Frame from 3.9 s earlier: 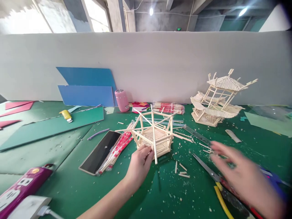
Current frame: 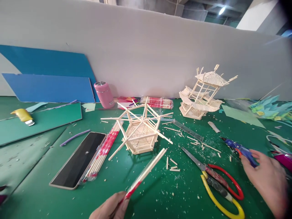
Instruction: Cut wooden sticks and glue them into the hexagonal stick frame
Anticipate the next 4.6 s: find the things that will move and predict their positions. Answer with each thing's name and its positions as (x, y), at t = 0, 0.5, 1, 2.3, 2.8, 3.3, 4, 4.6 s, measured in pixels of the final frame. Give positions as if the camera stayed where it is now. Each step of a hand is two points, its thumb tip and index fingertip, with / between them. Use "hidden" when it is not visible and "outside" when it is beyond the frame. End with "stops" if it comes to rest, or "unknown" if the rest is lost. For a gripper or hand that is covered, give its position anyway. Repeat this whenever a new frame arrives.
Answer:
wrapped pair of chopsticks: hidden (102, 190) (105, 189) (110, 187) stops
short wooden stick: hidden hidden (177, 163) (139, 145) (139, 144) (138, 145) (139, 144) (143, 166)
blue hot glue gun: (244, 153) (232, 154) stops

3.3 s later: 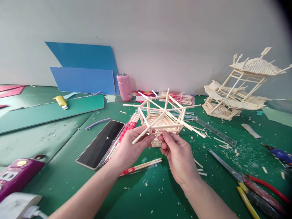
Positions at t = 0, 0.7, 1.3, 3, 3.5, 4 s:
short wooden stick: (163, 133) (163, 132) (168, 155) (181, 176) (177, 170) (178, 169)
red and yellow scissors: (241, 179) (241, 179) (241, 179) (246, 189) (226, 192) (204, 196)
left hand: (157, 137)/(162, 134) (157, 136)/(161, 134) (145, 165)/(148, 154) (188, 172)/(193, 182) (183, 167)/(182, 193) (183, 170)/(186, 191)
right hand: (164, 132)/(160, 134) (164, 131)/(160, 133) (167, 152)/(160, 162) (279, 209)/(259, 189) unknown

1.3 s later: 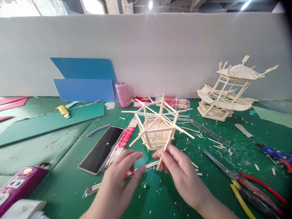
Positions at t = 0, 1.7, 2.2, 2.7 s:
short wooden stick: (163, 156) (175, 175) (171, 169) (172, 168)
red and yellow scissors: (233, 176) (241, 188) (222, 191) (200, 195)
left hand: (142, 167)/(145, 157) (181, 171)/(186, 180) (176, 166)/(175, 189) (175, 169)/(178, 188)
right hand: (162, 153)/(156, 163) (269, 204)/(251, 186) unknown

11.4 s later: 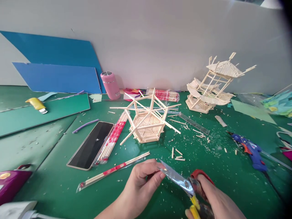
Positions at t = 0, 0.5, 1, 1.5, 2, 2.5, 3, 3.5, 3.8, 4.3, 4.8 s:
short wooden stick: (162, 171) (163, 169) (161, 162) (161, 165) (160, 164) (168, 172) (156, 149) (149, 138) (149, 132) (148, 122) (147, 120)
red and yellow scissors: hidden (195, 180) (193, 178) (189, 177) (201, 171) (211, 166) stops
left hand: (165, 173)/(172, 179) (165, 170)/(168, 173) (164, 164)/(168, 165) (168, 165)/(167, 174) (163, 160)/(166, 168) (175, 170)/(180, 185) (145, 157)/(145, 167) (141, 134)/(144, 134) (140, 129)/(143, 129) (141, 127)/(144, 122) (140, 126)/(144, 126)

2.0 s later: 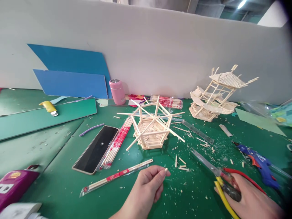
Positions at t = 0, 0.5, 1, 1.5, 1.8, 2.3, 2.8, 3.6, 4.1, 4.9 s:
short wooden stick: (164, 172) (172, 180) (160, 156) (153, 144) (154, 138) (154, 128) stops
red and yellow scissors: (206, 182) (217, 177) stops
left hand: (167, 168)/(170, 176) (180, 178)/(185, 196) (150, 163)/(149, 174) (146, 140)/(148, 140) (145, 135)/(148, 135) (147, 133)/(149, 128) (146, 132)/(149, 132) (145, 130)/(150, 128) (144, 130)/(150, 128) (144, 133)/(150, 130)

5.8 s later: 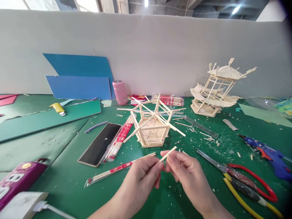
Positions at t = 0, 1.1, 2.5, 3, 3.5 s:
short wooden stick: (165, 157) (169, 170) (171, 158) (169, 156) (165, 155)
red and yellow scissors: (225, 171) (225, 171) hidden hidden (195, 179)
left hand: (165, 161)/(163, 183) (171, 177)/(176, 196) (177, 153)/(179, 160) (173, 152)/(178, 162) (169, 154)/(174, 162)
right hand: (168, 157)/(166, 170) (170, 175)/(166, 184) unknown

